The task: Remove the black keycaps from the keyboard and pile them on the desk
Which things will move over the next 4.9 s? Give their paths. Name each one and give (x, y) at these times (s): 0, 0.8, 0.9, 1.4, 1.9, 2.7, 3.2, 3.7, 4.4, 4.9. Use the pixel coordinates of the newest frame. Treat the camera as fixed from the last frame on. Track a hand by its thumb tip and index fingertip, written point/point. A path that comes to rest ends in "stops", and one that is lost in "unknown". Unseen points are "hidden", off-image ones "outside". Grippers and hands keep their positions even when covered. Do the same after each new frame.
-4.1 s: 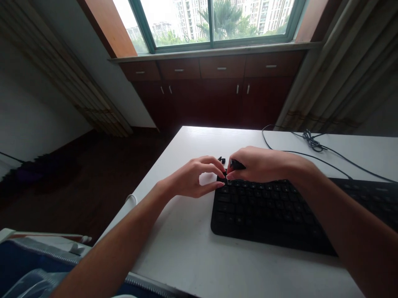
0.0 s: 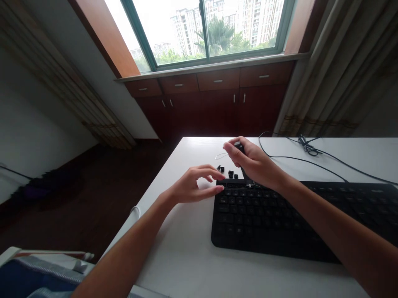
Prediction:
dark keycap puller tool: (240, 151) (232, 174) (232, 173) (221, 172) (225, 179) (231, 168) (228, 167) (222, 174) (217, 181) (223, 179)
left hand: (222, 190)/(227, 181) (218, 182)/(223, 181) (218, 182)/(223, 180) (217, 183)/(219, 184) (217, 184)/(214, 186) (218, 202)/(225, 183) (219, 203)/(225, 183) (218, 202)/(224, 186) (218, 199)/(222, 190) (218, 200)/(224, 190)
right hand: (227, 147)/(226, 150) (237, 147)/(238, 160) (236, 148)/(237, 162) (214, 163)/(219, 175) (213, 192)/(216, 188) (221, 174)/(225, 171) (223, 172)/(227, 173) (217, 186)/(223, 183) (215, 197)/(224, 189) (218, 193)/(227, 187)

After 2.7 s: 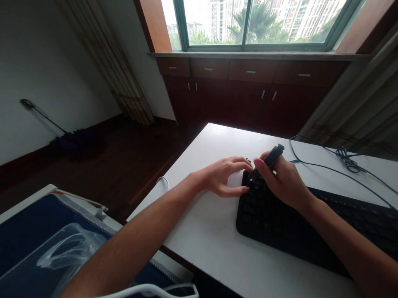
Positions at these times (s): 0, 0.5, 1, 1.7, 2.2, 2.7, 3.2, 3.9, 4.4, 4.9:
dark keycap puller tool: (268, 161) (264, 161) (259, 165) (252, 171) (259, 171) (260, 171) (261, 171) (273, 163) (282, 158) (296, 150)
left hand: (247, 191)/(257, 175) (248, 193)/(256, 175) (247, 191)/(254, 178) (246, 189)/(252, 181) (247, 190)/(253, 182) (262, 196)/(265, 186) (262, 189)/(265, 179) (256, 196)/(259, 176) (253, 179)/(256, 172) (248, 165)/(247, 160)
right hand: (257, 165)/(258, 164) (259, 164)/(259, 166) (252, 176)/(257, 174) (249, 186)/(258, 181) (251, 183)/(261, 179) (252, 181)/(264, 179) (254, 181)/(265, 179) (263, 169)/(272, 169) (274, 160)/(278, 164) (294, 145)/(291, 155)

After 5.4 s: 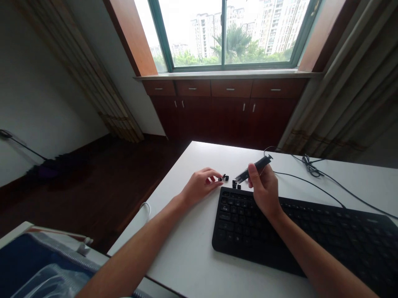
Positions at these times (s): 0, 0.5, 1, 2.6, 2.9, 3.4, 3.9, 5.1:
dark keycap puller tool: (253, 169) (281, 168) (328, 201) (334, 217) (338, 216) (336, 219) (333, 218) (337, 219)
black keycap: (226, 178) (226, 178) (226, 178) (229, 178) (235, 174) (237, 175) (238, 175) (234, 175)
black keycap: hidden (223, 177) (225, 175) hidden hidden (233, 174) (233, 172) (234, 170)
left hand: (223, 184)/(224, 179) (220, 178)/(222, 174) (223, 184)/(229, 182) (228, 179)/(229, 177) (237, 177)/(237, 173) (237, 178)/(239, 174) (235, 175)/(239, 171) (239, 180)/(237, 166)
right hand: (251, 168)/(253, 175) (274, 168)/(274, 173) (315, 205)/(318, 199) (324, 219)/(330, 216) (324, 222)/(331, 216) (323, 225)/(327, 213) stops

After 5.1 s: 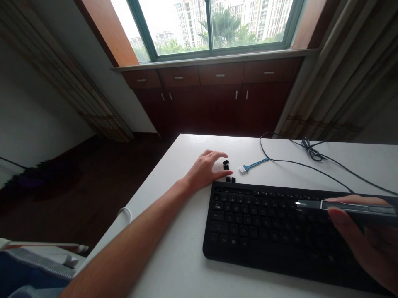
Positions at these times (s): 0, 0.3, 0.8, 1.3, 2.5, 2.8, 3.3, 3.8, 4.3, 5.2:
dark keycap puller tool: (348, 209) (349, 208) (356, 206) (355, 206) (353, 208) (351, 208) (351, 207) (351, 207) stops
left hand: (232, 173)/(229, 157) (230, 169)/(231, 164) (231, 174)/(233, 167) (224, 168)/(228, 161) (225, 170)/(231, 166) (225, 170)/(231, 167) (226, 170)/(230, 166) (225, 168)/(228, 164) (223, 165)/(226, 159) (222, 164)/(225, 161)

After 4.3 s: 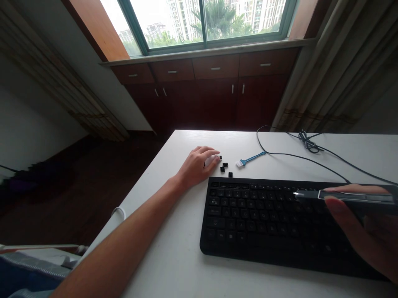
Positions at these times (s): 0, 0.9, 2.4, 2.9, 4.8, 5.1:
dark keycap puller tool: (347, 198) (345, 198) (345, 199) (346, 199) (359, 193) (354, 193)
left hand: (219, 160)/(222, 154) (218, 159)/(221, 156) (223, 168)/(228, 164) (224, 169)/(229, 163) (223, 166)/(226, 159) (211, 168)/(215, 155)
right hand: (332, 205)/(333, 194) (329, 205)/(332, 195) (327, 204)/(331, 195) (328, 205)/(330, 195) (337, 199)/(343, 192) (340, 202)/(347, 190)

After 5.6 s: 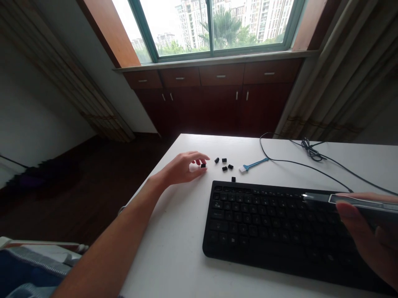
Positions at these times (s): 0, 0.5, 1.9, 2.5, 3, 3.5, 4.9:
dark keycap puller tool: (353, 202) (357, 202) (396, 166) (324, 173) (257, 162) (256, 166) (266, 170)
left hand: (205, 170)/(210, 162) (219, 175)/(223, 166) (224, 171)/(225, 169) (226, 168)/(226, 167) (228, 169)/(228, 175) (228, 171)/(227, 179) (228, 171)/(227, 180)
right hand: (340, 213)/(345, 199) (340, 210)/(345, 198) (375, 160)/(372, 171) (312, 182)/(309, 174) (252, 170)/(259, 171) (254, 180)/(262, 181) (262, 182)/(270, 182)

